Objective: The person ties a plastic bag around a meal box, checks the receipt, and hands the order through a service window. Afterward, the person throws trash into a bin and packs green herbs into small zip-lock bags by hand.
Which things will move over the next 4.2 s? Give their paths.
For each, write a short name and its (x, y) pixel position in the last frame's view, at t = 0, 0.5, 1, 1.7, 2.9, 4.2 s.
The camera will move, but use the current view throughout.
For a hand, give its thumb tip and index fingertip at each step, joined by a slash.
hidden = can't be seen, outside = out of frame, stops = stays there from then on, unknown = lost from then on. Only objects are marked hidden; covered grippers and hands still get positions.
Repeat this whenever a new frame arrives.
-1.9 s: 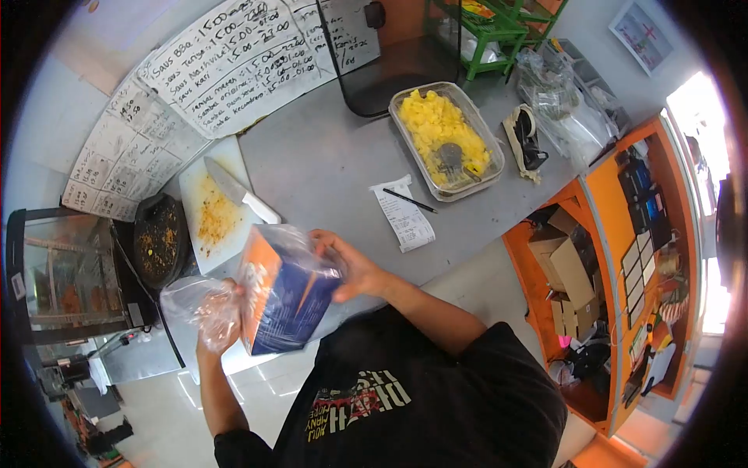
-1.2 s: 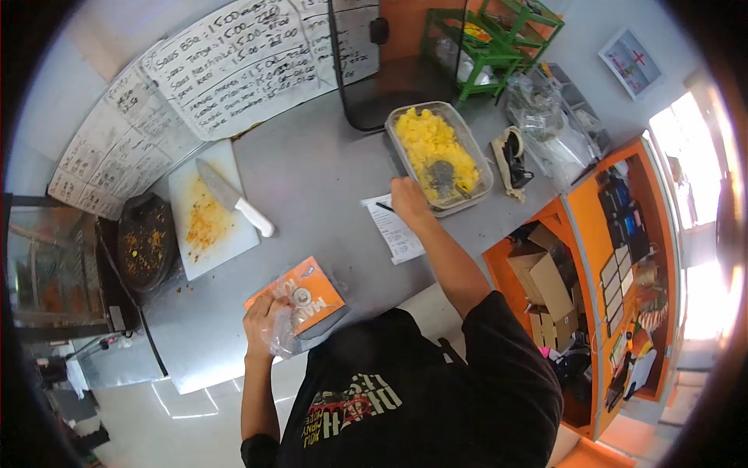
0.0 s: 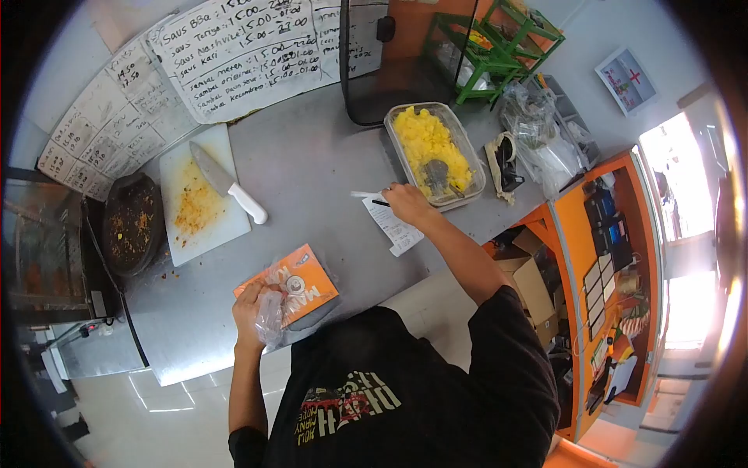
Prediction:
thin white cable tie: hidden hidden (390, 189) (276, 289) (266, 301) (278, 300)
left hand: (280, 299)/(278, 296) (278, 302)/(277, 295) (276, 304)/(277, 297) (272, 314)/(270, 300) (266, 304)/(254, 289) (271, 308)/(269, 303)
right hand: (396, 199)/(389, 198) (403, 207)/(394, 203) (409, 193)/(406, 191) (285, 294)/(285, 288) (283, 306)/(280, 299) (285, 302)/(285, 291)

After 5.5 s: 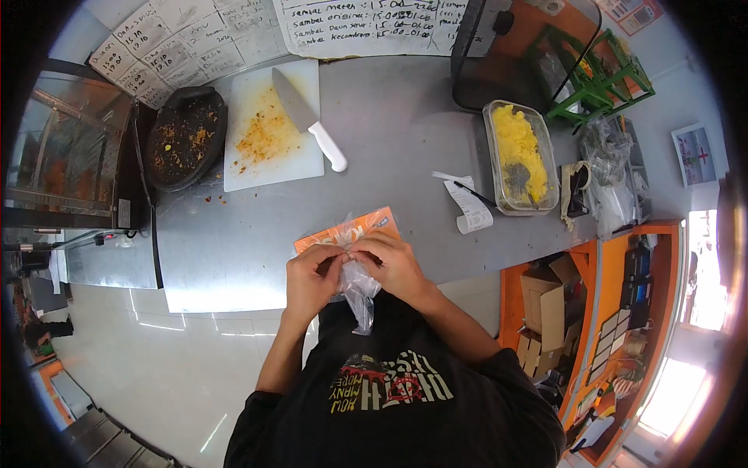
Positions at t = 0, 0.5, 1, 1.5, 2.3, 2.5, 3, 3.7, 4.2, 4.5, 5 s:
orange and blue meal box in a clear plastic bag: (348, 245) (353, 251) (354, 242) (342, 202) (351, 218) (356, 220) (360, 217) (360, 217) (353, 218) (358, 218) (364, 211)
white paper receipt: (470, 205) (470, 205) (470, 205) (470, 205) (470, 205) (470, 205) (458, 207) (327, 259) (317, 229) (334, 223) (337, 215)
left hand: (341, 256)/(343, 250) (344, 259)/(342, 254) (321, 250)/(312, 246) (280, 227)/(282, 218) (300, 195)/(313, 186) (302, 197)/(316, 189) (360, 239)/(343, 212) (325, 263)/(290, 232) (315, 225)/(302, 203) (334, 225)/(319, 196) (350, 236)/(332, 202)
right hand: (357, 255)/(357, 247) (399, 219)/(400, 216) (377, 279)/(377, 255) (397, 216)/(406, 184) (383, 188)/(388, 180) (399, 193)/(400, 186) (468, 226)/(479, 217) (347, 258)/(348, 238) (340, 260)/(341, 237) (353, 261)/(359, 239) (402, 240)/(409, 232)

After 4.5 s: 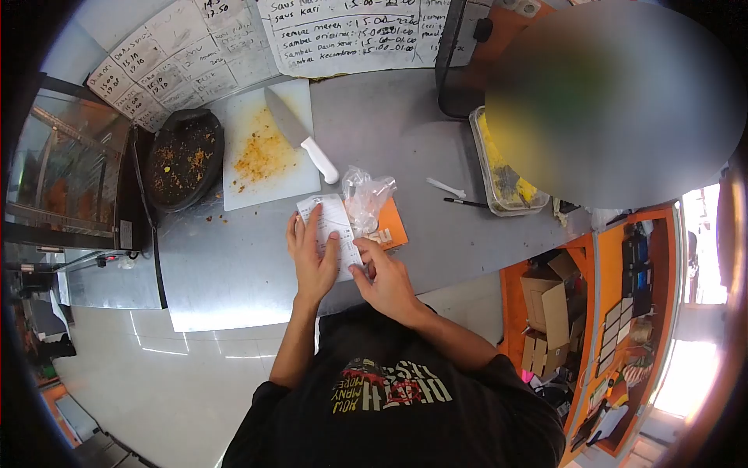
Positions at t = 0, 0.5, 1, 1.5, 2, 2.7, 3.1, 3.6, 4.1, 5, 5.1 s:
orange and blue meal box in a clear plastic bag: (356, 227) (361, 220) (362, 226) (362, 225) (365, 228) (371, 233) (364, 227) stops
left hand: (334, 235)/(318, 208) (349, 245)/(330, 213) stops
right hand: (354, 269)/(358, 247) (400, 245)/(405, 237) (572, 203)/(574, 200) (582, 195)/(576, 193) (577, 208)/(573, 207) (426, 253)/(426, 249) (362, 252)/(369, 248) (384, 245)/(397, 230) (580, 193)/(587, 193) (575, 208)/(572, 206) (574, 210)/(572, 206)

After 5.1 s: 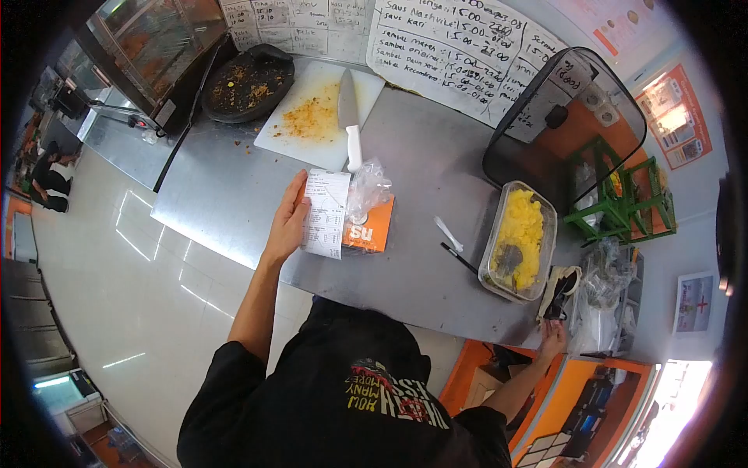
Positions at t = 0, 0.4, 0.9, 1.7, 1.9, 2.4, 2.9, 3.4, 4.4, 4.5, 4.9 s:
orange and blue meal box in a clear plastic bag: (351, 219) (345, 218) (329, 210) (318, 206) (326, 204) (351, 228) (484, 389) (558, 417) (588, 415) (588, 418) (587, 422)
white paper receipt: (325, 213) (322, 211) (305, 199) (314, 201) (318, 203) (334, 221) (474, 383) (560, 407) (601, 403) (602, 405) (601, 410)
left hand: (307, 200)/(306, 174) (305, 197)/(304, 172) (306, 199)/(305, 176) (299, 198)/(298, 169) (301, 194)/(303, 173) (309, 193)/(325, 184) (471, 359)/(482, 334) (576, 387)/(579, 378) (591, 413)/(602, 402) (585, 422)/(600, 407) (590, 427)/(596, 410)
right hand: (558, 321)/(558, 318) (559, 326)/(558, 329) (299, 190)/(294, 173) (323, 176)/(333, 157) (357, 151)/(376, 139) (398, 248)/(393, 238) (501, 402)/(511, 388) (551, 434)/(557, 430) (576, 444)/(582, 440) (576, 440)/(581, 436) (580, 438)/(584, 436)

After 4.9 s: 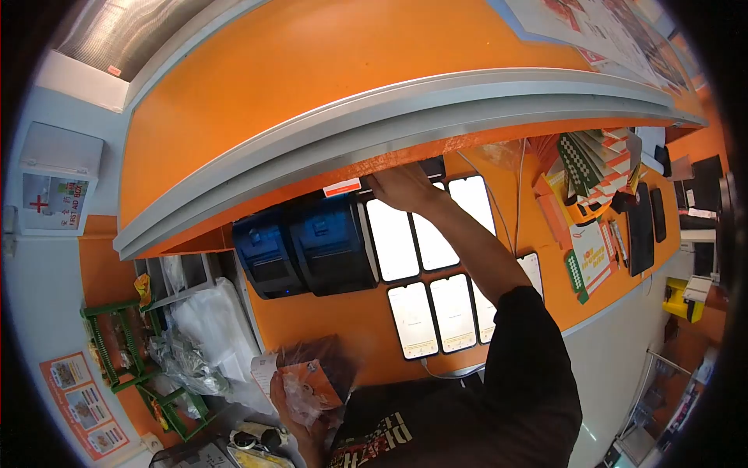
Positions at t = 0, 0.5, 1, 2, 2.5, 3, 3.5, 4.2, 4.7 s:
orange and blue meal box in a clear plastic bag: (307, 377) (304, 383) (289, 416) (224, 419) (230, 19) (191, 41) (205, 5) (143, 74) hidden
white paper receipt: (267, 373) (267, 374) (271, 385) (129, 391) (100, 221) outside outside hidden hidden
left hand: (307, 404)/(276, 376) (322, 410)/(269, 381) (303, 407)/(252, 391) (292, 379)/(262, 363) (293, 377)/(272, 366) (292, 378)/(274, 369) (297, 370)/(280, 359) (364, 416)/(357, 407) (472, 438)/(479, 432)
right hand: (372, 175)/(363, 160) (376, 197)/(362, 182) (339, 344)/(319, 329) (159, 433)/(144, 433) outside (181, 120)/(212, 59) (205, 112)/(237, 71) (161, 208)/(190, 151) outside/(391, 466)

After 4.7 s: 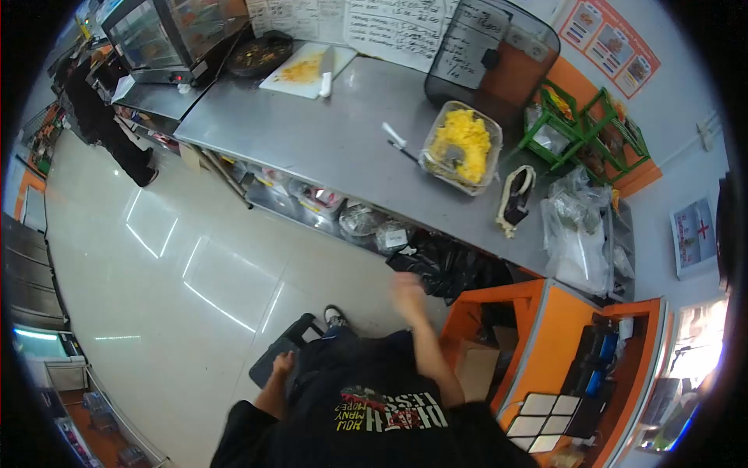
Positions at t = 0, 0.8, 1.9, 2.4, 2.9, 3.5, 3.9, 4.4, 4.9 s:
large orange and green Extra Hot sauce pouch: (559, 103) (559, 103) (562, 99) (562, 89) (581, 91) (576, 173) (561, 170) (523, 168) (456, 191)
small yellow and green sauce pouch: (614, 203) (614, 203) (614, 203) (614, 196) (630, 202) (619, 203) (619, 203) (619, 203) hidden
white marker pen: hidden hidden hidden hidden (549, 98) (549, 98) (549, 98) (552, 98) (582, 93)
left hand: (293, 350)/(290, 355) (293, 362)/(300, 363) (564, 101)/(553, 98) (561, 99)/(553, 96) (584, 108)/(579, 99) (575, 157)/(573, 160) (559, 148)/(556, 150) (520, 148)/(514, 148) (444, 171)/(445, 171)
right hand: (402, 307)/(404, 307) (320, 313)/(329, 307) (619, 245)/(621, 245) (614, 206)/(617, 203) (635, 210)/(636, 210) (622, 185)/(618, 174) (568, 112)/(563, 110) (558, 107)/(555, 105) (583, 94)/(582, 86)

